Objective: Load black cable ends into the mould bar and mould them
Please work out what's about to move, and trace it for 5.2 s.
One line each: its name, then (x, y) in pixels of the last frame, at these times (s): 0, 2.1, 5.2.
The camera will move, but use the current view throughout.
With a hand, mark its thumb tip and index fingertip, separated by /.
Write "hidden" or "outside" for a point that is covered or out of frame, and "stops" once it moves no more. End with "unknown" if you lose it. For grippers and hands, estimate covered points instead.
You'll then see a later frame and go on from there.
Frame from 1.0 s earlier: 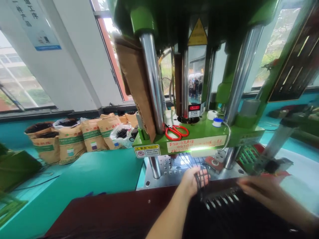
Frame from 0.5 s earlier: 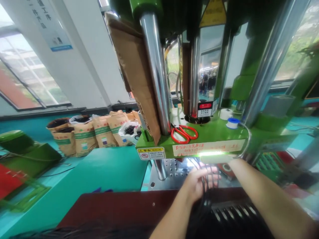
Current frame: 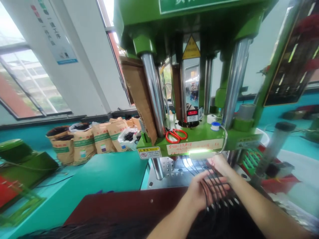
bunch of black cables: (211, 187) (149, 189) (149, 189)
bunch of black cables: (227, 220) outside (199, 184)
left hand: (209, 172)/(221, 178) outside (187, 161)/(187, 160)

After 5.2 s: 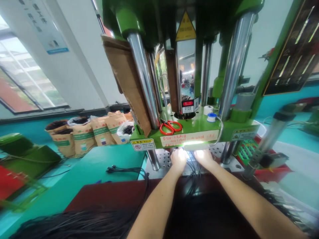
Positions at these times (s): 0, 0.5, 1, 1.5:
right hand: (195, 151)/(195, 151) (193, 149)/(193, 149) (190, 149)/(188, 151) (191, 152)/(190, 150)

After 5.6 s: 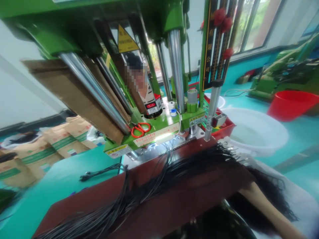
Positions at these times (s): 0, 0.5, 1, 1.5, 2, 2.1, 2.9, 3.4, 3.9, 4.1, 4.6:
bunch of black cables: hidden hidden hidden hidden (195, 167) (202, 166) (189, 159) (192, 162) (234, 193) (226, 195) (229, 197)

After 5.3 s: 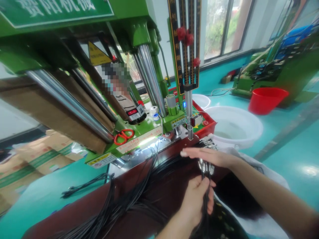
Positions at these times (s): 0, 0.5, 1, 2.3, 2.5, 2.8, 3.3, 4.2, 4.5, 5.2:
long steel mould bar: hidden (167, 145) (166, 149) (186, 153) (185, 153) (184, 155) (185, 156) (177, 160) (180, 156) (177, 161)
bunch of black cables: (206, 189) (196, 191) (169, 182) (178, 186) (183, 190) (184, 192) (181, 193) (182, 197) (178, 195) (179, 197)
left hand: (208, 175)/(212, 184) (193, 166)/(197, 174) (169, 164)/(171, 171) (179, 162)/(183, 167) (188, 165)/(186, 170) (189, 167)/(187, 172) (175, 162)/(177, 164) (180, 165)/(182, 171) (165, 161)/(169, 163) (175, 163)/(177, 172)
right hand: (195, 157)/(183, 155) (180, 164)/(170, 163) (177, 145)/(173, 145) (194, 162)/(190, 157) (193, 162)/(190, 157) (192, 163)/(188, 158) (192, 163)/(189, 158) (189, 171)/(184, 161) (191, 166)/(187, 161) (189, 170)/(185, 164)

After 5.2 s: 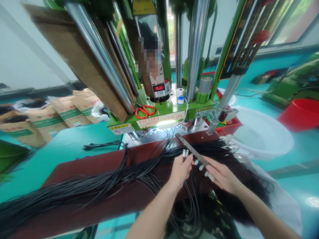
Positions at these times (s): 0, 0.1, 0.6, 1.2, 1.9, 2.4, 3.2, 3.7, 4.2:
long steel mould bar: (194, 152) (194, 152) (193, 156) (193, 156) (191, 160) (199, 148) (176, 143) (179, 140) (180, 140)
bunch of black cables: (189, 186) (189, 186) (188, 186) (186, 188) (187, 190) (197, 176) (183, 163) (184, 159) (186, 160)
left hand: (192, 154)/(192, 162) (187, 152)/(190, 161) (189, 154)/(184, 165) (174, 151)/(175, 164) (179, 154)/(177, 169) (185, 163)/(184, 159) (155, 150)/(156, 155) (158, 144)/(158, 148) (165, 144)/(166, 149)
right hand: (206, 165)/(200, 157) (206, 164)/(200, 157) (207, 166)/(199, 158) (207, 166)/(199, 158) (204, 170)/(195, 160) (214, 154)/(207, 150) (191, 140)/(185, 140) (192, 133)/(188, 134) (190, 133)/(187, 135)

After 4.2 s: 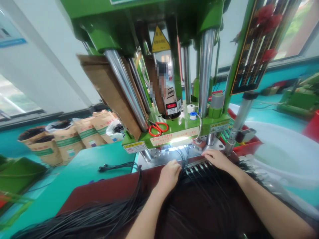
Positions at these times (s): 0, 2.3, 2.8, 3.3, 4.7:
long steel mould bar: hidden hidden hidden (185, 140) (192, 152)
bunch of black cables: (184, 160) (184, 159) (179, 152) (196, 168) (91, 169)
left hand: (180, 167)/(182, 172) (182, 150)/(181, 149) (181, 147)/(180, 146) (195, 153)/(204, 155) (74, 157)/(73, 165)
right hand: (205, 154)/(202, 156) (192, 136)/(191, 134) unknown

